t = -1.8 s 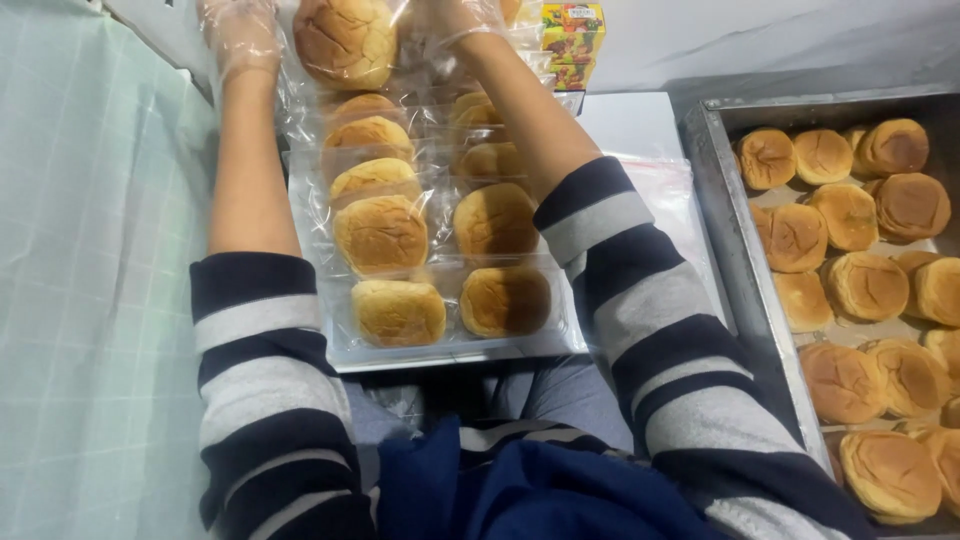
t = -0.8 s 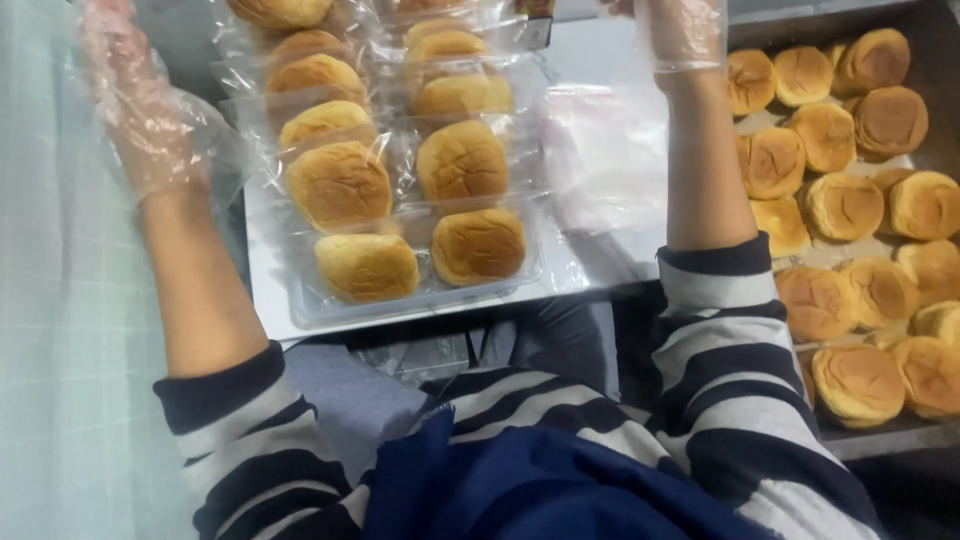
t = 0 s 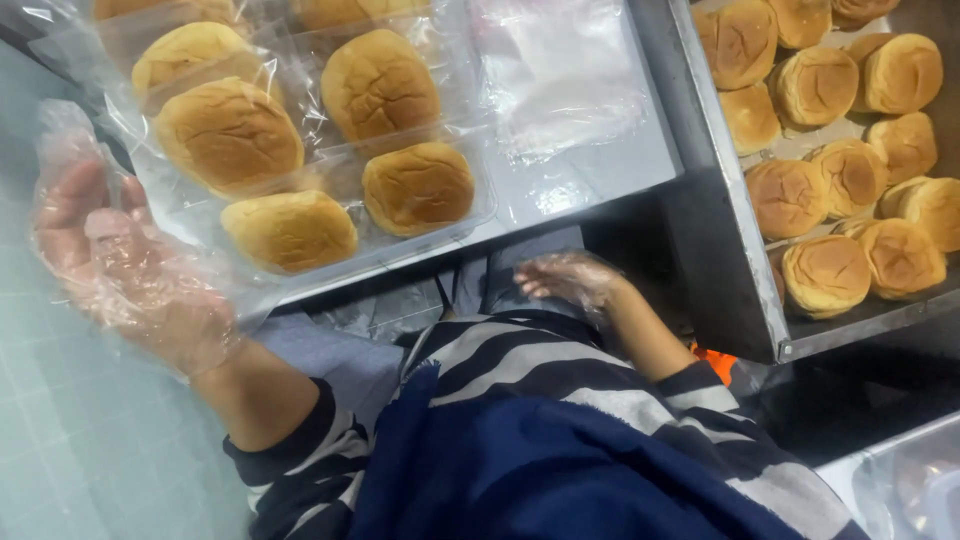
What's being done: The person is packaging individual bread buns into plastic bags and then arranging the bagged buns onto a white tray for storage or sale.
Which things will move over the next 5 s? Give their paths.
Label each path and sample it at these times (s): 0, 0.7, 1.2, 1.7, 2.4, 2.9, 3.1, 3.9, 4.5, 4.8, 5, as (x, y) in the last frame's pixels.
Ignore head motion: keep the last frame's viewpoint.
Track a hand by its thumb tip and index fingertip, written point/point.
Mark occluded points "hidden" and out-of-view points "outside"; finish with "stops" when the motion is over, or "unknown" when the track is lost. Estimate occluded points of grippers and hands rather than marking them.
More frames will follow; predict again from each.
clear plastic bag: (558, 72) (558, 72) (558, 72) (554, 59) (574, 56) (639, 107) (657, 115) (676, 148) (667, 156) stops
left hand: (115, 214)/(94, 175) (353, 209)/(378, 192) (430, 173)/(456, 172) (432, 173)/(460, 170) (524, 113)/(510, 33) (528, 94)/(562, 77) (565, 118)/(590, 104) (587, 107)/(607, 99) (587, 97)/(603, 102) (590, 102)/(603, 105) (591, 105)/(606, 110)
right hand: (540, 268)/(518, 268) (601, 114)/(604, 95) (553, 114)/(574, 98) (554, 90)/(553, 86) outside (686, 63)/(701, 10) (704, 87)/(716, 60) (692, 117)/(705, 105) (697, 126)/(702, 114) (693, 139)/(695, 120) (692, 149)/(687, 120)

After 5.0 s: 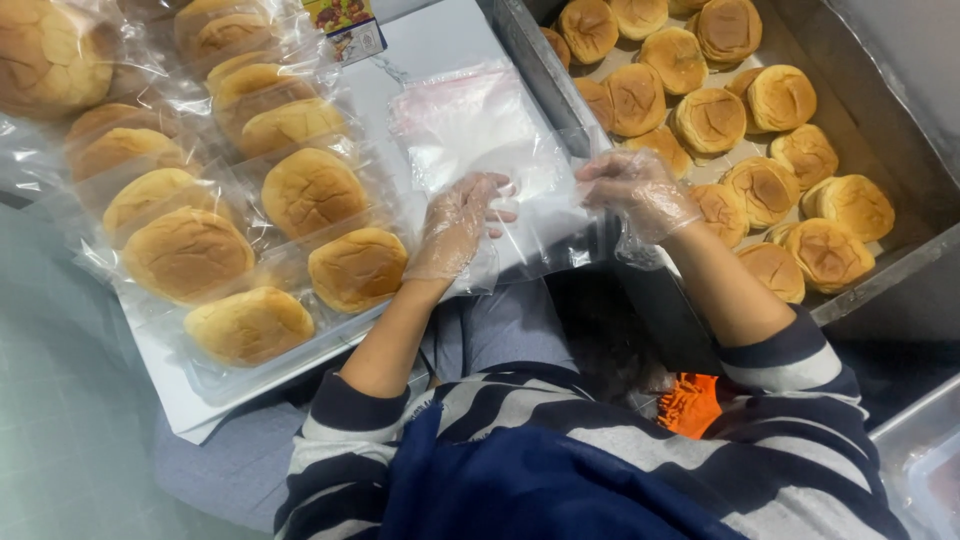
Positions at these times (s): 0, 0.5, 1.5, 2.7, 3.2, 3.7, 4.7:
left hand: (485, 178)/(503, 178) (496, 180)/(512, 178) (453, 156)/(490, 136) (481, 155)/(517, 137) (463, 160)/(487, 151) (442, 157)/(467, 152) (444, 154)/(463, 154)
right hand: (584, 197)/(577, 175) (581, 193)/(574, 191) (628, 168)/(584, 151) (612, 151)/(541, 164) (610, 139)/(542, 170) (628, 146)/(578, 145) (747, 239)/(735, 220)

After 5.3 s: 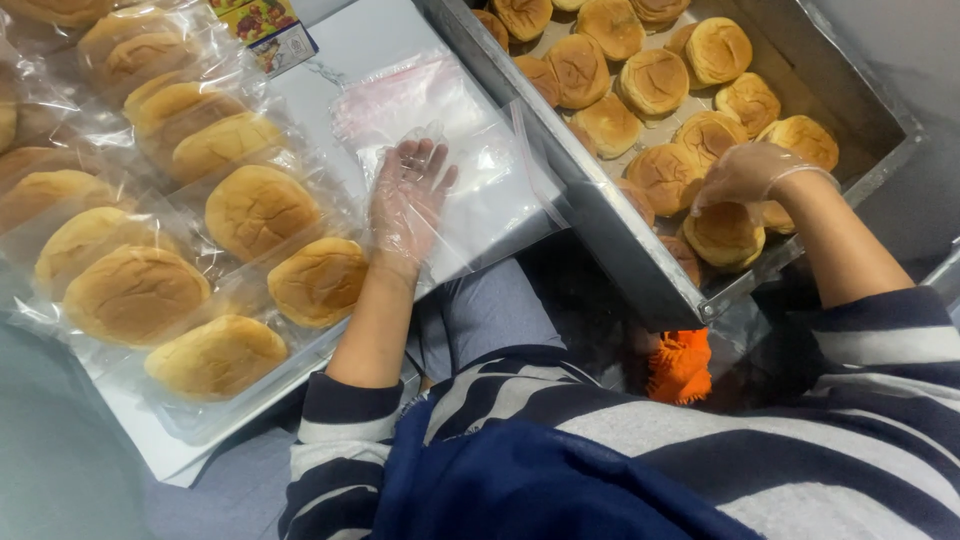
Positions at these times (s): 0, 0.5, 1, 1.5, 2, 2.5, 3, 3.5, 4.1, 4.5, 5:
round golden bun: (778, 214) (778, 214) (778, 214) (781, 185) (710, 102) (666, 78) (682, 41) (669, 47) (538, 143) (521, 166) (443, 136)
clear plastic bag: (480, 192) (479, 188) (479, 191) (478, 188) (474, 187) (471, 190) (474, 191) (480, 184) (497, 160) (516, 168) (454, 129)
left hand: (393, 149)/(409, 148) (384, 150)/(406, 143) (392, 150)/(407, 147) (391, 151)/(406, 147) (391, 150)/(405, 146) (392, 152)/(404, 150) (393, 153)/(406, 149) (387, 149)/(407, 139) (394, 131)/(408, 114) (453, 160)/(474, 158) (421, 137)/(432, 130)
right hand: (688, 211)/(705, 207) (652, 243)/(657, 232) (816, 143)/(801, 127) (757, 181)/(799, 174) (710, 92)/(721, 102) (668, 102)/(685, 67) (675, 54)/(696, 39) (691, 38)/(696, 48) (556, 122)/(545, 100) (538, 128)/(528, 116) (555, 120)/(532, 103)

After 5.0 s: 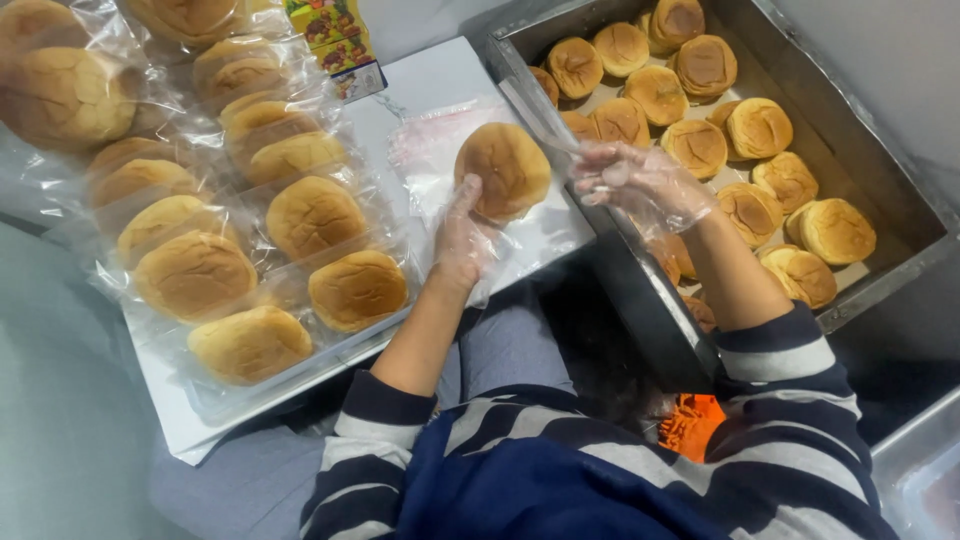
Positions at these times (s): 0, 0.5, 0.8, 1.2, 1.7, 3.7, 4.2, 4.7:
round golden bun: (502, 171) (545, 182) (531, 219) (528, 201) (529, 218) outside (209, 20) (187, 40)
clear plastic bag: (507, 168) (544, 181) (529, 206) (528, 194) (530, 208) outside (202, 19) (181, 40)
left hand: (476, 171)/(486, 166) (463, 171)/(491, 161) (508, 164)/(507, 162) (490, 171)/(492, 171) (473, 192)/(477, 197) (140, 281)/(133, 278) (79, 321)/(78, 320) (83, 318)/(85, 318)
right hand: (603, 171)/(583, 154) (602, 163)/(604, 149) (595, 168)/(595, 156) (600, 174)/(599, 166) (580, 183)/(586, 166) outside outside outside

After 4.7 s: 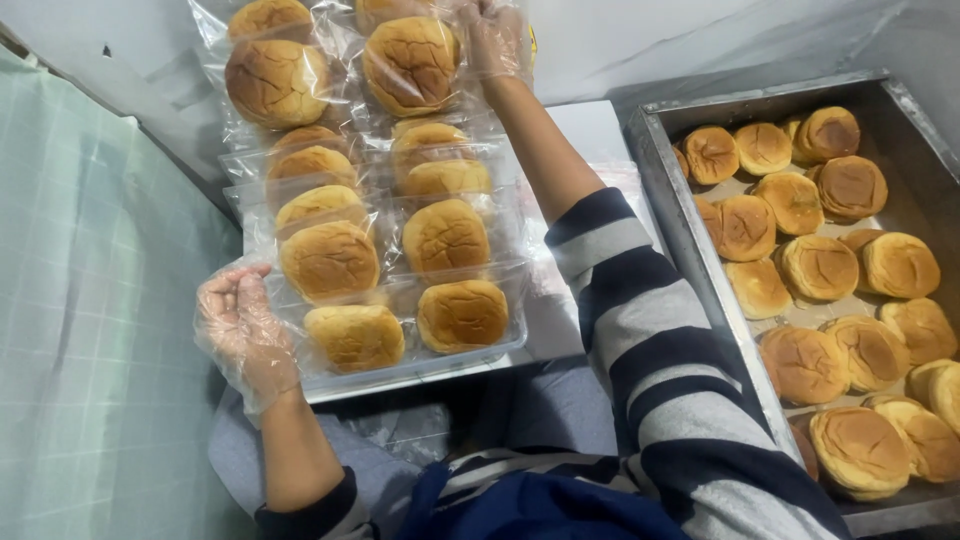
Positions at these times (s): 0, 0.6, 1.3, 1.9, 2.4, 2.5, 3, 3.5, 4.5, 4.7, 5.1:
round golden bun: (411, 64) (417, 94) stops
clear plastic bag: (411, 64) (417, 97) stops
clear plastic bag: (581, 233) (581, 233) (581, 233) (581, 233) (584, 238) (587, 239) (587, 243) (601, 253) (618, 272) (632, 281) (631, 292)
left hand: (248, 278)/(249, 278) (251, 284)/(250, 282) (355, 299)/(359, 290) (382, 298)/(385, 292) (405, 301)/(408, 292) (416, 299)/(420, 292) (438, 299)/(443, 293) (452, 304)/(457, 289) (562, 255)/(559, 236) (568, 262)/(575, 243) (569, 275)/(570, 252)
right hand: (465, 19)/(477, 35) (551, 17)/(547, 37) (638, 256)/(637, 243) (626, 265)/(622, 254) (630, 237)/(629, 232) (631, 234)/(631, 227) (633, 259)/(631, 255) (650, 239)/(648, 239) (647, 269)/(633, 256) (668, 256)/(660, 228) (662, 266)/(662, 258)

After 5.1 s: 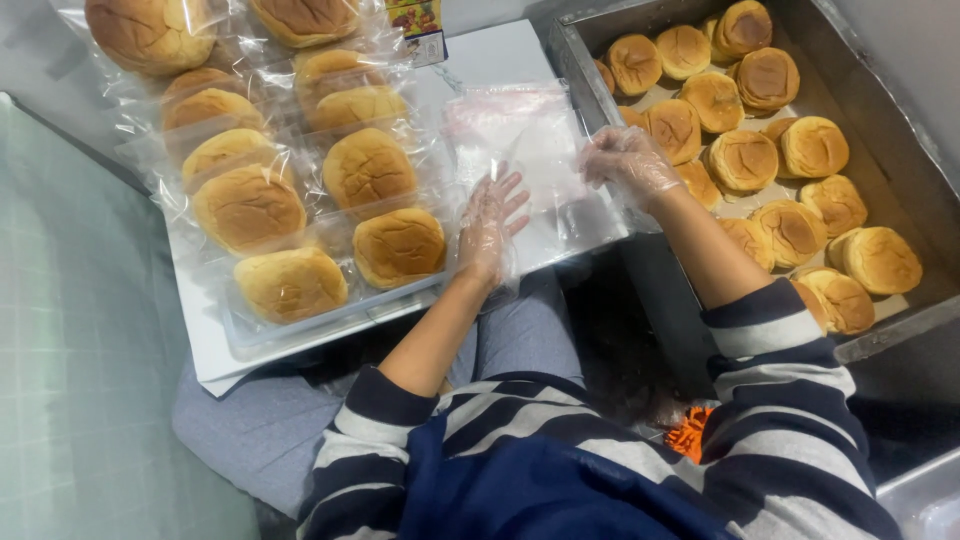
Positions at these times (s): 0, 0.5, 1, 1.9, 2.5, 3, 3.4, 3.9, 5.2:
clear plastic bag: (552, 192) (551, 192) (552, 183) (539, 202) (535, 218) (541, 228) (552, 232) (552, 234) (531, 219)
left hand: (493, 187)/(496, 168) (488, 180)/(502, 160) (478, 173)/(500, 157) (469, 166)/(494, 139) (494, 191)/(507, 161) (454, 169)/(508, 169) (454, 170)/(506, 170) (456, 174)/(502, 159) (449, 159)/(476, 164)
right hand: (583, 166)/(582, 159) (577, 162)/(576, 155) (595, 144)/(561, 147) (601, 177)/(540, 163) (591, 201)/(533, 178) (578, 158)/(518, 179) (574, 165)/(517, 189) (572, 173)/(513, 196) (598, 164)/(543, 196)

